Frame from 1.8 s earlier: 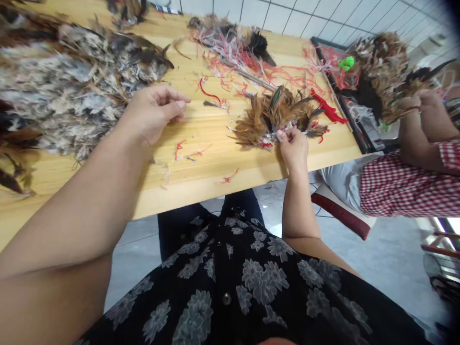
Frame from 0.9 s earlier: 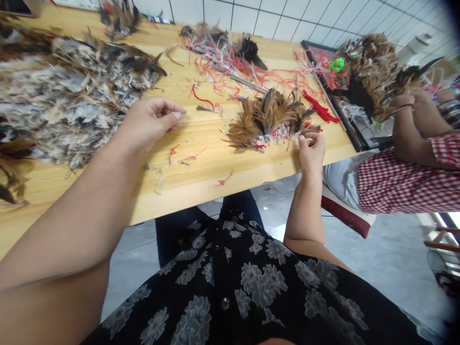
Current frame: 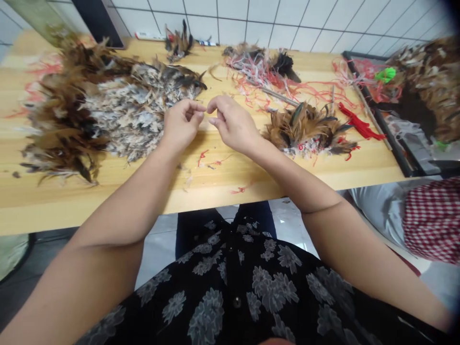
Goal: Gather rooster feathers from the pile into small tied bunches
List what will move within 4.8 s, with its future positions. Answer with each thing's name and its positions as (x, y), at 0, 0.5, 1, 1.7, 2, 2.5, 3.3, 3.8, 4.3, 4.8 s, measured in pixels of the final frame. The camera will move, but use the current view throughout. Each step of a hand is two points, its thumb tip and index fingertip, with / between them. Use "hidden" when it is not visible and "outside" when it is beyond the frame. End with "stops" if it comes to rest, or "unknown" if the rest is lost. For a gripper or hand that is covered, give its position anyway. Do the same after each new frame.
small bunch of rooster feathers: hidden hidden hidden (185, 120) (188, 114) (205, 120) (217, 113) (211, 125) (203, 124) (206, 120)
left hand: (209, 113)/(202, 112) (202, 123)/(200, 120) (166, 108)/(161, 105) (177, 125)/(168, 118) (188, 119)/(177, 121) (209, 119)/(196, 120) (192, 109)/(184, 114) (217, 116)/(204, 118) (212, 112)/(195, 118) (212, 110)/(198, 108)
right hand: (209, 118)/(202, 112) (207, 149)/(201, 153) (208, 136)/(203, 139) (209, 129)/(206, 130) (207, 128)/(204, 131) (203, 130)/(204, 129) (207, 121)/(213, 126) (202, 131)/(206, 132) (198, 125)/(204, 133) (199, 124)/(215, 134)

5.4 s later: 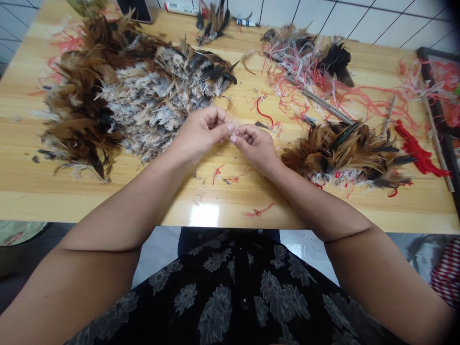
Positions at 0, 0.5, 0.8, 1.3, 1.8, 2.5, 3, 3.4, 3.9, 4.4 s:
small bunch of rooster feathers: (233, 123) (236, 116) (238, 118) (236, 121) (237, 121) (237, 118) (232, 116) (237, 113) (237, 112) (231, 117)
left hand: (242, 129)/(225, 125) (157, 89)/(157, 89) (171, 117)/(165, 123) (150, 119)/(161, 126) (177, 104)/(182, 92) (238, 126)/(224, 126) (240, 130)/(228, 127) (181, 113)/(180, 113) (192, 136)/(202, 141) (217, 139)/(216, 137)
right hand: (219, 138)/(229, 139) (225, 130)/(239, 137) (231, 130)/(240, 136) (233, 133)/(239, 138) (230, 132)/(238, 137) (221, 121)/(232, 133) (218, 125)/(233, 135) (230, 124)/(237, 134) (227, 121)/(238, 134) (220, 127)/(233, 135)

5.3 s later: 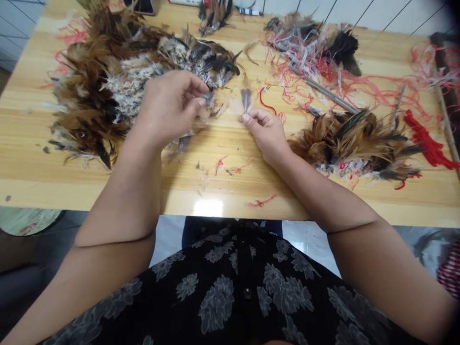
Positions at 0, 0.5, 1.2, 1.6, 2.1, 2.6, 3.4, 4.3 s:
small bunch of rooster feathers: (245, 100) (248, 98) (245, 99) (241, 102) (242, 103) (247, 99) (243, 102) (237, 106)
left hand: (214, 102)/(206, 96) (210, 117)/(205, 114) (241, 103)/(221, 112) (247, 109)/(225, 115) (243, 103)/(223, 106) (201, 118)/(195, 117) (240, 104)/(217, 113) (239, 102)/(221, 106)
right hand: (227, 106)/(242, 124) (231, 106)/(243, 122) (225, 109)/(241, 125) (223, 112)/(238, 128) (221, 111)/(242, 129) (225, 109)/(242, 125) (224, 111)/(240, 128) (219, 115)/(240, 128)

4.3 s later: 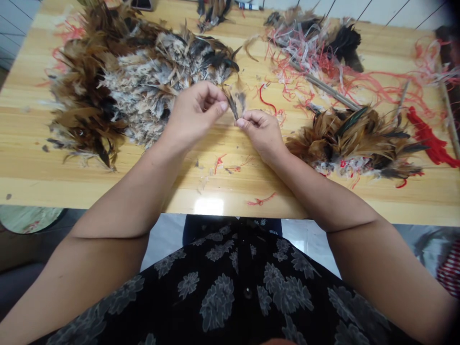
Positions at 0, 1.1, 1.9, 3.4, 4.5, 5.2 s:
small bunch of rooster feathers: (236, 103) (242, 100) (235, 104) (238, 102) (243, 96) (233, 110)
left hand: (238, 99)/(220, 103) (184, 134)/(182, 133) (243, 115)/(221, 113) (208, 117)/(213, 119) (227, 105)/(212, 109) (221, 120)/(224, 121)
right hand: (219, 113)/(240, 126) (231, 115)/(241, 125) (216, 114)/(237, 128) (220, 114)/(242, 127) (227, 107)/(242, 122) (215, 128)/(238, 131)

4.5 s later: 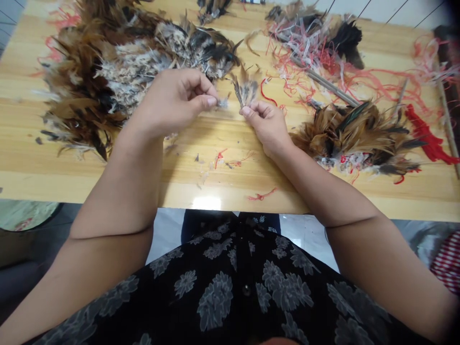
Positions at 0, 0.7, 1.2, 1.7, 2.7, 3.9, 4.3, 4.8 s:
small bunch of rooster feathers: (244, 91) (234, 104) (241, 96) (239, 98) (247, 90) (246, 91) (248, 91) (241, 95)
left hand: (229, 97)/(212, 103) (222, 114)/(225, 116) (229, 107)/(223, 111) unknown
right hand: (228, 101)/(243, 118) (215, 123)/(238, 127) (220, 106)/(245, 122) (220, 112)/(245, 124) (225, 100)/(248, 119) (223, 109)/(244, 122) (228, 108)/(245, 121) (219, 114)/(243, 124)

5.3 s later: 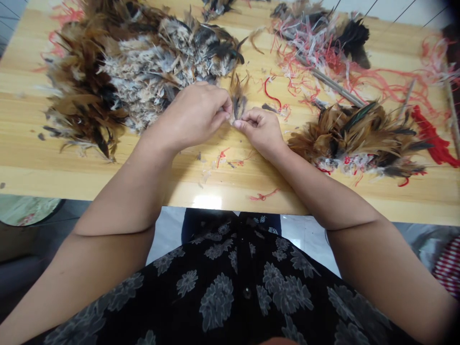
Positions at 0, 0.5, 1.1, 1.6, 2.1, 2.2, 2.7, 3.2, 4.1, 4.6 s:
small bunch of rooster feathers: (238, 101) (244, 96) (243, 97) (246, 93) stops
left hand: (223, 121)/(223, 118) (230, 94)/(219, 84) (235, 94)/(213, 99) (182, 104)/(185, 103) unknown
right hand: (217, 119)/(240, 127) (218, 112)/(245, 125) (219, 113)/(246, 126) (231, 115)/(247, 125) (231, 114)/(246, 124) (231, 114)/(246, 124) (222, 110)/(247, 124) (221, 109)/(248, 123) stops

